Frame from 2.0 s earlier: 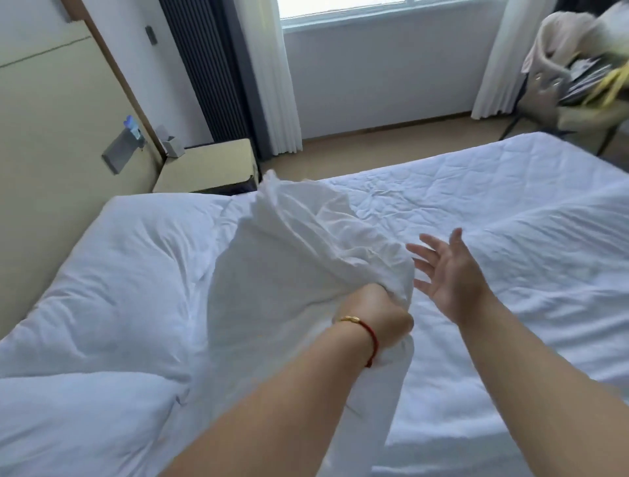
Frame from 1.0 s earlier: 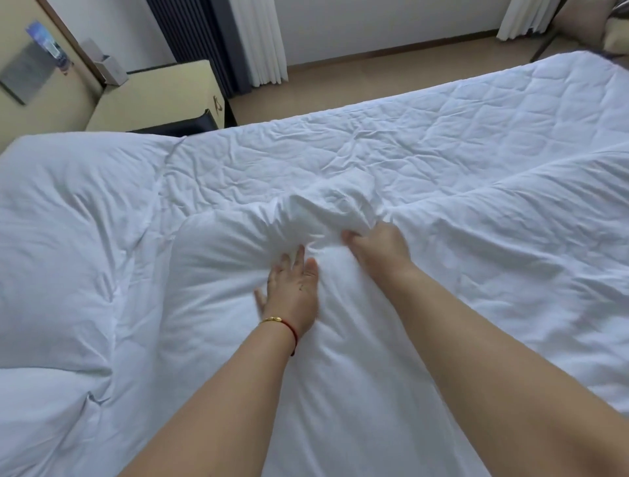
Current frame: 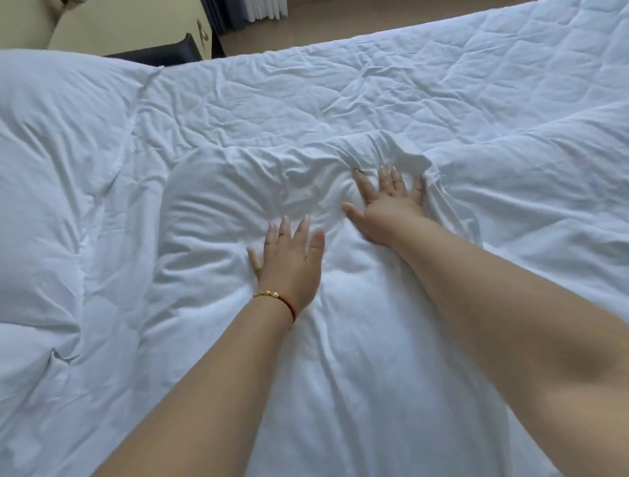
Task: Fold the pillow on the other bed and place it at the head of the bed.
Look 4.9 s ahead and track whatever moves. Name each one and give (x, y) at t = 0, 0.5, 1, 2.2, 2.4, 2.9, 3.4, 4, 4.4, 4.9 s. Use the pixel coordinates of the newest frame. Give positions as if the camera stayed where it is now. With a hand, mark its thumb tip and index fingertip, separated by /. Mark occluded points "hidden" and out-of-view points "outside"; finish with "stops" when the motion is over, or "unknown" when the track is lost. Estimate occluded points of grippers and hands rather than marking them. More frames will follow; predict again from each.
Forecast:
white duvet: (403, 295) (403, 295) (403, 295) (403, 295) (403, 295) (583, 196) (555, 202) (586, 206) (544, 236) (412, 270)
left hand: (317, 231)/(306, 213) (393, 345)/(359, 294) (481, 427)/(432, 362) outside outside outside outside outside outside (603, 392)/(569, 395)
right hand: (345, 200)/(358, 165) (402, 294)/(416, 253) outside/(598, 448) outside outside outside outside outside outside outside

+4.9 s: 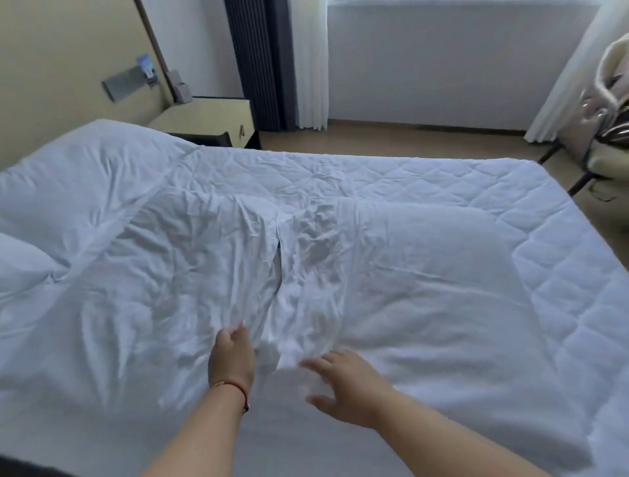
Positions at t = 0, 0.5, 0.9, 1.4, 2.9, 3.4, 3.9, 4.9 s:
white duvet: (300, 305) (300, 305) (300, 305) (300, 305) (286, 295) (276, 290) (270, 290) (276, 303)
left hand: (238, 322)/(242, 334) (330, 344)/(317, 323) (221, 308)/(211, 300) (184, 265)/(188, 254) (203, 197)/(208, 191) (210, 212)/(229, 216) (220, 217)/(233, 217) (247, 269)/(255, 262)
right hand: (306, 394)/(299, 357) (344, 326)/(338, 304) (294, 290)/(299, 297) (233, 216)/(252, 233) (288, 173)/(288, 180) (247, 224)/(245, 223) (277, 197)/(282, 195) (237, 310)/(264, 295)

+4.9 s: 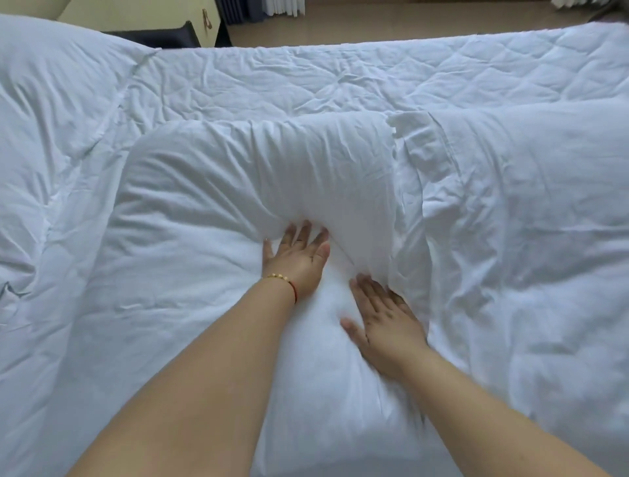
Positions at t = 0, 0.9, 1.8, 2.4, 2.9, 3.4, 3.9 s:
white duvet: (364, 275) (364, 275) (385, 298) outside outside outside outside
left hand: (323, 242)/(323, 225) (158, 303)/(116, 284) (385, 152)/(346, 102) outside outside outside outside
right hand: (341, 312)/(354, 274) (282, 267)/(306, 228) (402, 192)/(355, 213) outside outside outside outside

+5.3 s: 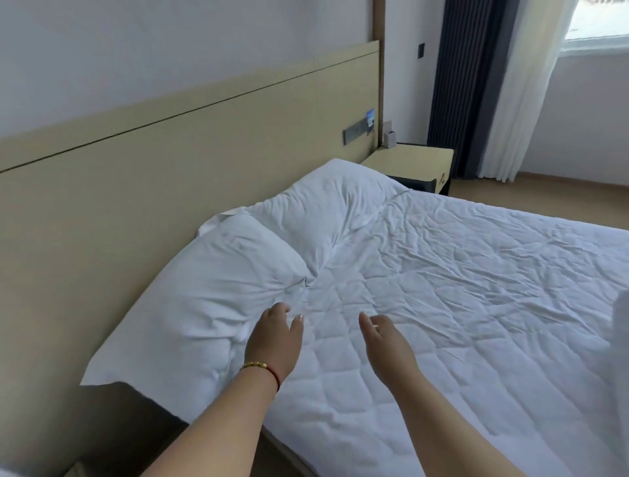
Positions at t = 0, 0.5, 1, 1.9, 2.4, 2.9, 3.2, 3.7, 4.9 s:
white pillow: (197, 310) (197, 310) (197, 310) (285, 265) (458, 342) (533, 377) stops
white pillow: (329, 207) (329, 207) (329, 207) (329, 207) (329, 207) (329, 207) (329, 207) (305, 207) (327, 246)
left hand: (297, 311)/(289, 305) (210, 287)/(199, 287) (189, 258)/(170, 259) (300, 195)/(297, 203) (490, 206)/(487, 221) (371, 265)/(369, 273) (314, 261)/(309, 264) (308, 238)/(303, 249) (305, 206)/(305, 219)
right hand: (363, 313)/(366, 321) (281, 274)/(281, 293) (245, 263)/(256, 280) (321, 214)/(313, 227) outside/(588, 243) (417, 305)/(448, 306) (345, 294)/(364, 290) (333, 321)/(356, 307) (373, 224)/(370, 229)

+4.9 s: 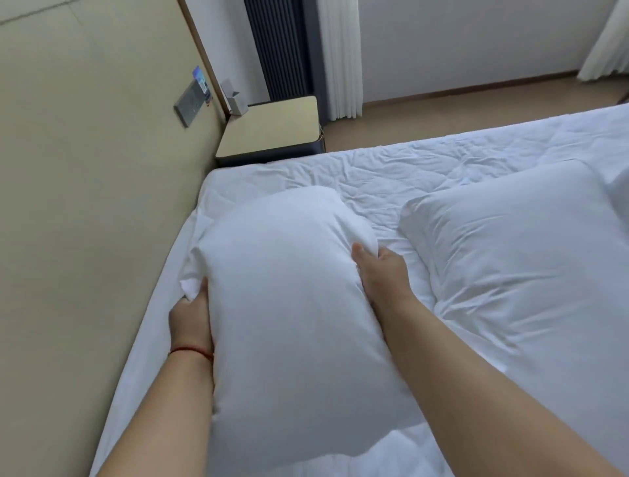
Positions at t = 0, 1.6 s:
white pillow: (290, 320) outside
left hand: (208, 271)/(220, 293) outside
right hand: (352, 246)/(349, 256) outside

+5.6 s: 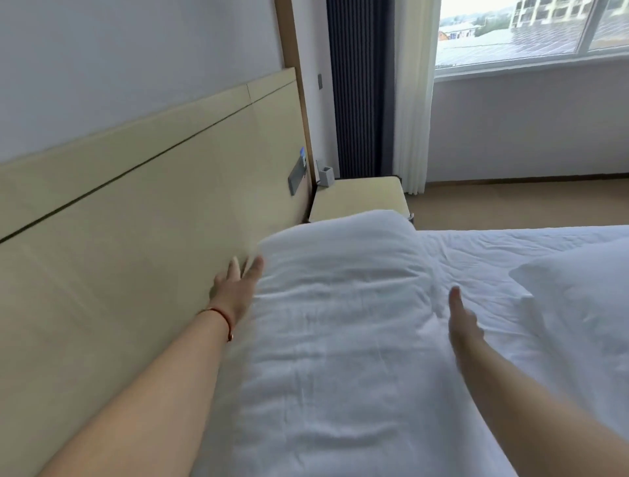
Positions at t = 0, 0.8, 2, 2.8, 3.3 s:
white duvet: (339, 344) (336, 357) stops
left hand: (268, 258)/(239, 265) (300, 365)/(276, 341) (257, 346)/(227, 345) (425, 325)/(400, 306) outside/(599, 352)
right hand: (445, 283)/(450, 306) (349, 362)/(374, 324) (405, 343)/(430, 323) (458, 385)/(460, 410) outside

